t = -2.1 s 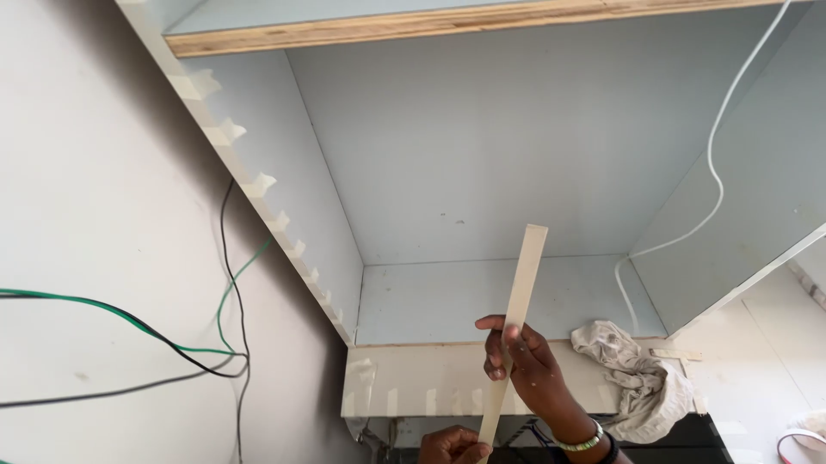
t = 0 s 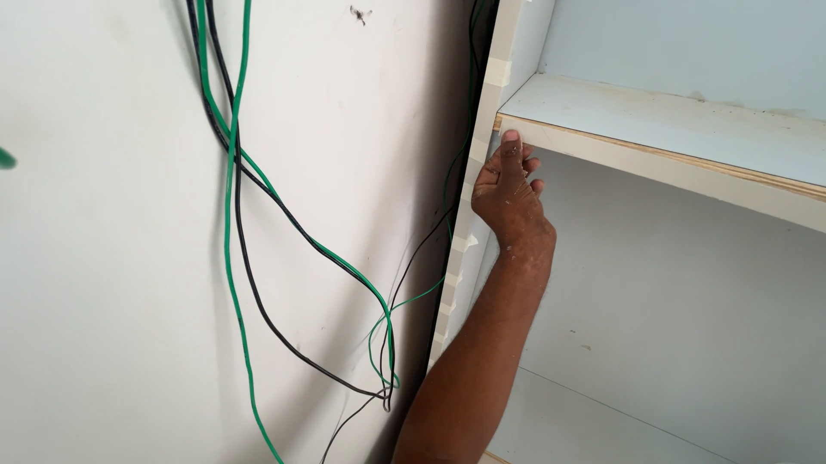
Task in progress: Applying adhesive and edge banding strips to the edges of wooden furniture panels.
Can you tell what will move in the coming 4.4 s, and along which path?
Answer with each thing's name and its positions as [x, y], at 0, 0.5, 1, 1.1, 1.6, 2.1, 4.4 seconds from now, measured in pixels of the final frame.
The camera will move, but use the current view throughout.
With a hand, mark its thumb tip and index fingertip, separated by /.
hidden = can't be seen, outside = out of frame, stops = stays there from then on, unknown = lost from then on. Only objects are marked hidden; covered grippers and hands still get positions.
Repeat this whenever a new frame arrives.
cream edge banding strip: [671, 170] [679, 163] [799, 172] outside outside outside outside
left hand: [512, 133]/[521, 148] [514, 127]/[527, 143] [547, 122]/[554, 134] [569, 121]/[577, 132] [680, 144]/[681, 142] outside outside

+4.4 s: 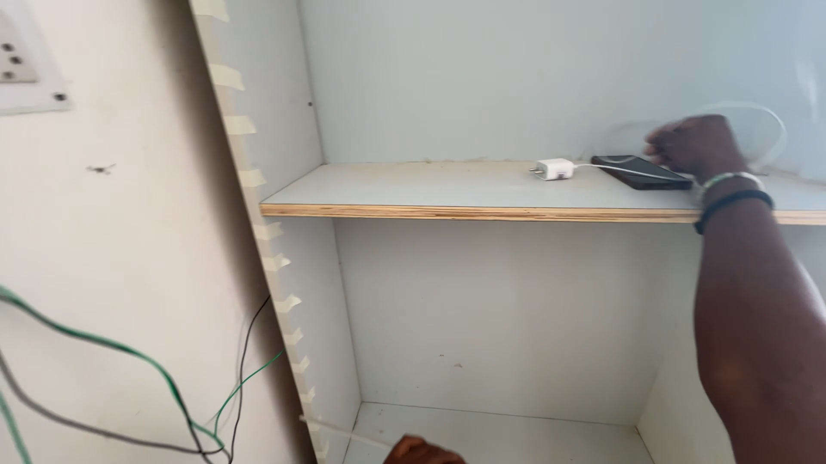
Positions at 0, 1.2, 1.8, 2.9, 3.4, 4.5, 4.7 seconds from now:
cream edge banding strip: [355, 437] [412, 357] [531, 333] [673, 211] [699, 187] [500, 242] [448, 260]
white charger with cable: [555, 169] [580, 153] [584, 140] [611, 142] [690, 129] [552, 150] [478, 146]
left hand: outside [513, 383]/[506, 382] [531, 336]/[526, 328] [653, 196]/[698, 174] [641, 161]/[636, 117] [492, 233]/[484, 199] [446, 256]/[440, 227]
right hand: [656, 131]/[649, 142] [701, 240]/[724, 262] [635, 135]/[625, 152] [624, 128]/[623, 128] [725, 138]/[723, 110] [541, 95]/[545, 98] [459, 143]/[448, 137]

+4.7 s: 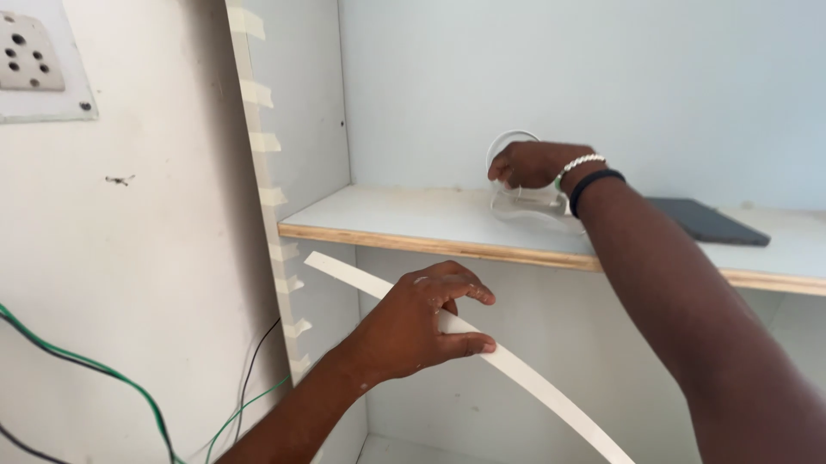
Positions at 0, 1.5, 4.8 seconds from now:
cream edge banding strip: [497, 357] [443, 316] hidden
white charger with cable: [536, 196] [467, 227] [467, 227]
left hand: [495, 354]/[487, 307] [326, 319]/[328, 296] unknown
right hand: [510, 188]/[497, 180] [543, 334]/[552, 327] unknown

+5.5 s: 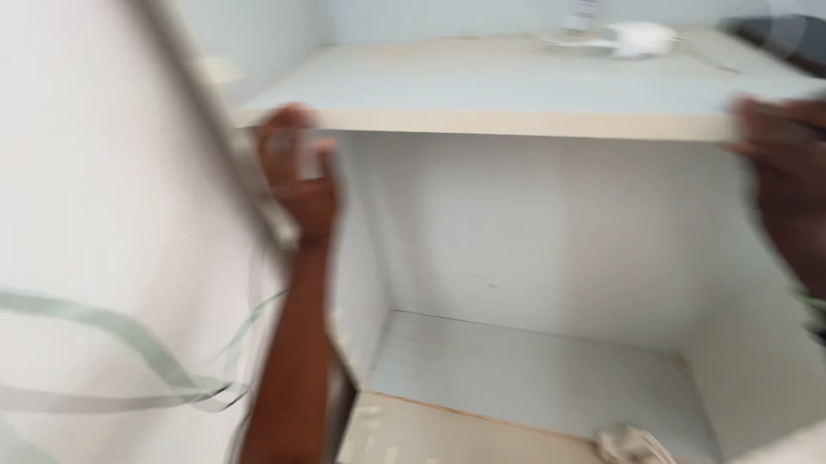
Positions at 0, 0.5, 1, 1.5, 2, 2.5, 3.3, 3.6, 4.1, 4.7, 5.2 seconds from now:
cream edge banding strip: [568, 124] [504, 121] [569, 141] [672, 144] outside outside outside outside outside outside outside
left hand: [329, 139]/[300, 109] [364, 123]/[282, 117] [360, 134]/[276, 129] [377, 104]/[308, 108] outside outside outside outside outside outside outside

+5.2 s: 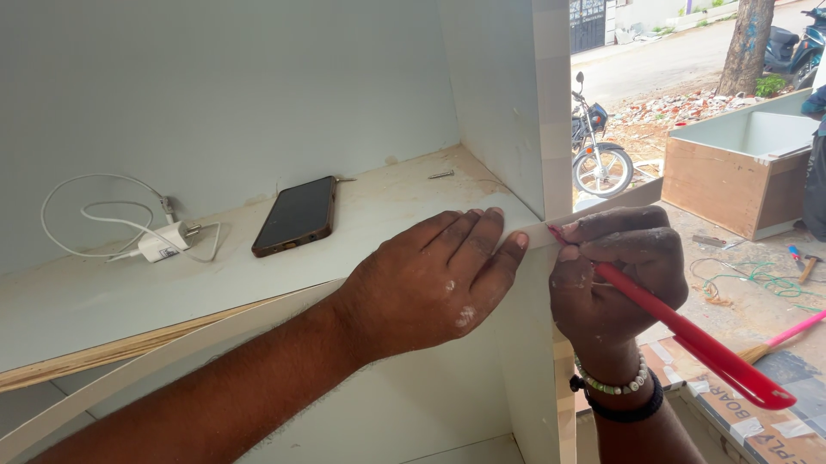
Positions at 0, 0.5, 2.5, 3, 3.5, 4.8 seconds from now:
cream edge banding strip: [290, 302] [288, 304] [327, 292] outside outside outside
left hand: [489, 270]/[513, 229] [489, 273]/[513, 230] [481, 261]/[514, 233] outside outside outside

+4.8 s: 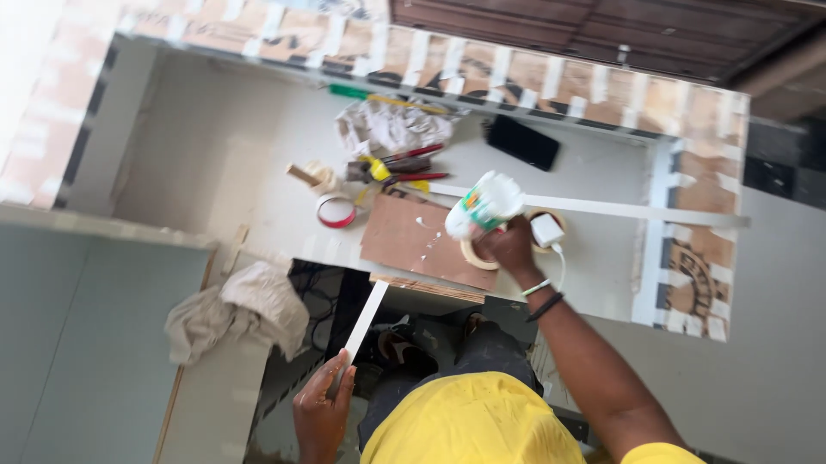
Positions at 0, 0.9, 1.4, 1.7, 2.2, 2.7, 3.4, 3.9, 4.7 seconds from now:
cream edge banding strip: [361, 326] [411, 289] [338, 281] [413, 226] [403, 231] [405, 231] [409, 224] [402, 232] [399, 238]
white glue bottle with green label: [483, 206] [602, 76] stops
left hand: [350, 369]/[341, 352] [403, 325]/[394, 312] [405, 236]/[403, 220] [413, 241]/[409, 226] [403, 243]/[405, 231] [405, 242]/[408, 233] [405, 236]/[409, 227] [397, 245]/[401, 234] [403, 238]/[408, 235]
right hand: [470, 230]/[482, 211] [614, 98]/[656, 69] [525, 265]/[523, 255] [512, 267]/[510, 258] [492, 345]/[499, 341] [480, 331]/[463, 318] [604, 290]/[592, 279] [504, 254]/[499, 243] [460, 272]/[455, 262]

